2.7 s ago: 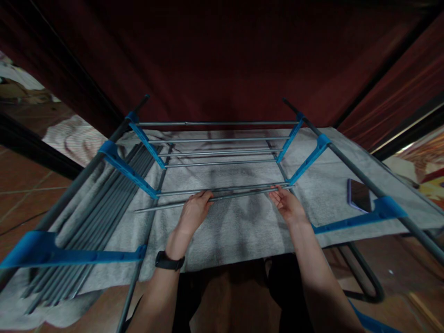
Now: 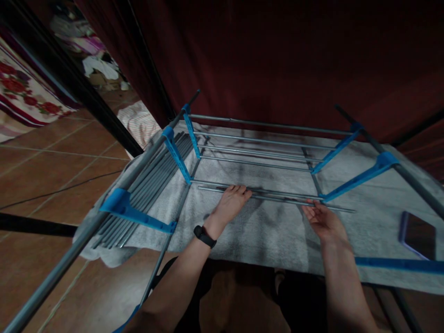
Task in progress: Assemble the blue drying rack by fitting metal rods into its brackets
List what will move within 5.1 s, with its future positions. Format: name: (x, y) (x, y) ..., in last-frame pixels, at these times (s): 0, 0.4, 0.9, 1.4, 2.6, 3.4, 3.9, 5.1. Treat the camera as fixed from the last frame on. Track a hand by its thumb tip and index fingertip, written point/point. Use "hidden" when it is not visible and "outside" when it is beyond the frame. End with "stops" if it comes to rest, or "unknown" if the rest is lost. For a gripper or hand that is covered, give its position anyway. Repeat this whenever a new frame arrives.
gray metal rod: (269, 198) (277, 200) (283, 201) (268, 200) (249, 195) (270, 198) (272, 198) (284, 192)
left hand: (244, 198)/(248, 198) (251, 202)/(256, 196) (254, 204)/(261, 194) (252, 202)/(258, 198) (245, 198)/(246, 197) (239, 198)/(241, 197) (240, 196)/(242, 197) (230, 177)/(222, 168)
right hand: (313, 205)/(316, 201) (316, 205)/(319, 203) (318, 205)/(321, 205) (306, 200)/(309, 201) (318, 200)/(322, 201) (329, 207)/(334, 208) (314, 206)/(319, 202) (315, 202)/(320, 200)

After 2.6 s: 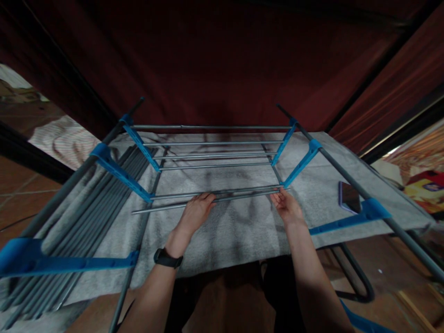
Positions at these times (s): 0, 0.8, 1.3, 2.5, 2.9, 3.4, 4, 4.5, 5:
gray metal rod: (218, 200) (239, 198) (240, 197) (248, 189) (239, 189) (215, 182) (176, 167) (231, 177) (212, 196)
left hand: (214, 204)/(215, 202) (208, 205)/(211, 203) (208, 203)/(212, 203) (192, 187)/(183, 179) (195, 182)/(195, 181) (230, 184)/(231, 182) (192, 178)/(188, 151) (221, 186)/(227, 176) (213, 200)/(219, 192)
right hand: (279, 189)/(281, 189) (289, 193)/(291, 193) (277, 195)/(279, 191) (277, 192)/(279, 189) (266, 193)/(269, 190) (251, 189)/(251, 189) (256, 191)/(254, 189) (264, 189)/(263, 185) (266, 189)/(268, 185)

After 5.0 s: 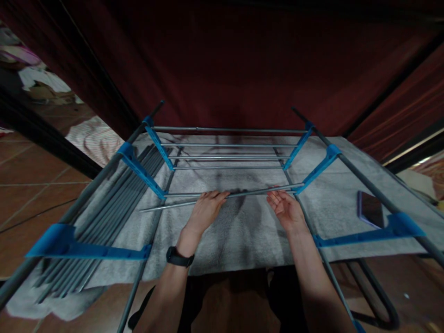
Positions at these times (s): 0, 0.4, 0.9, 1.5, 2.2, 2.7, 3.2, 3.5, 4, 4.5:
gray metal rod: (222, 197) (224, 199) (228, 199) (232, 203) (239, 208) (245, 207) (252, 208) (249, 205) (233, 204) (233, 209)
left hand: (223, 201)/(230, 194) (218, 204)/(225, 195) (214, 204)/(216, 203) (209, 210)/(212, 205) (214, 212)/(217, 211) (203, 212)/(208, 212) (206, 212)/(209, 213) (205, 208)/(209, 208) (201, 208)/(206, 207) (201, 215)/(204, 214)
right hand: (277, 194)/(279, 190) (279, 194)/(283, 194) (286, 195)/(289, 194) (294, 198)/(296, 201) (297, 208)/(298, 205) (301, 205)/(303, 206) (307, 205)/(309, 208) (301, 205)/(304, 203) (286, 199)/(290, 199) (300, 201)/(304, 200)

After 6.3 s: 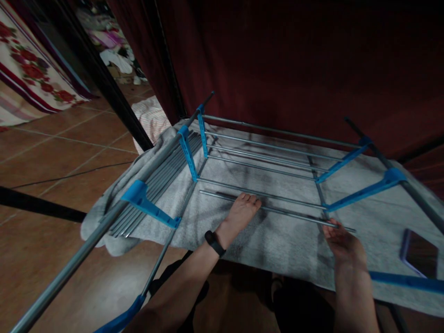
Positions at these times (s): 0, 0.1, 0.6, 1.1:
left hand: (254, 208)/(257, 207) (253, 208)/(257, 207) (227, 199)/(232, 200) (213, 195)/(212, 193)
right hand: (334, 230)/(339, 224) (334, 231)/(340, 225) (342, 226)/(348, 228) (340, 228)/(352, 229)

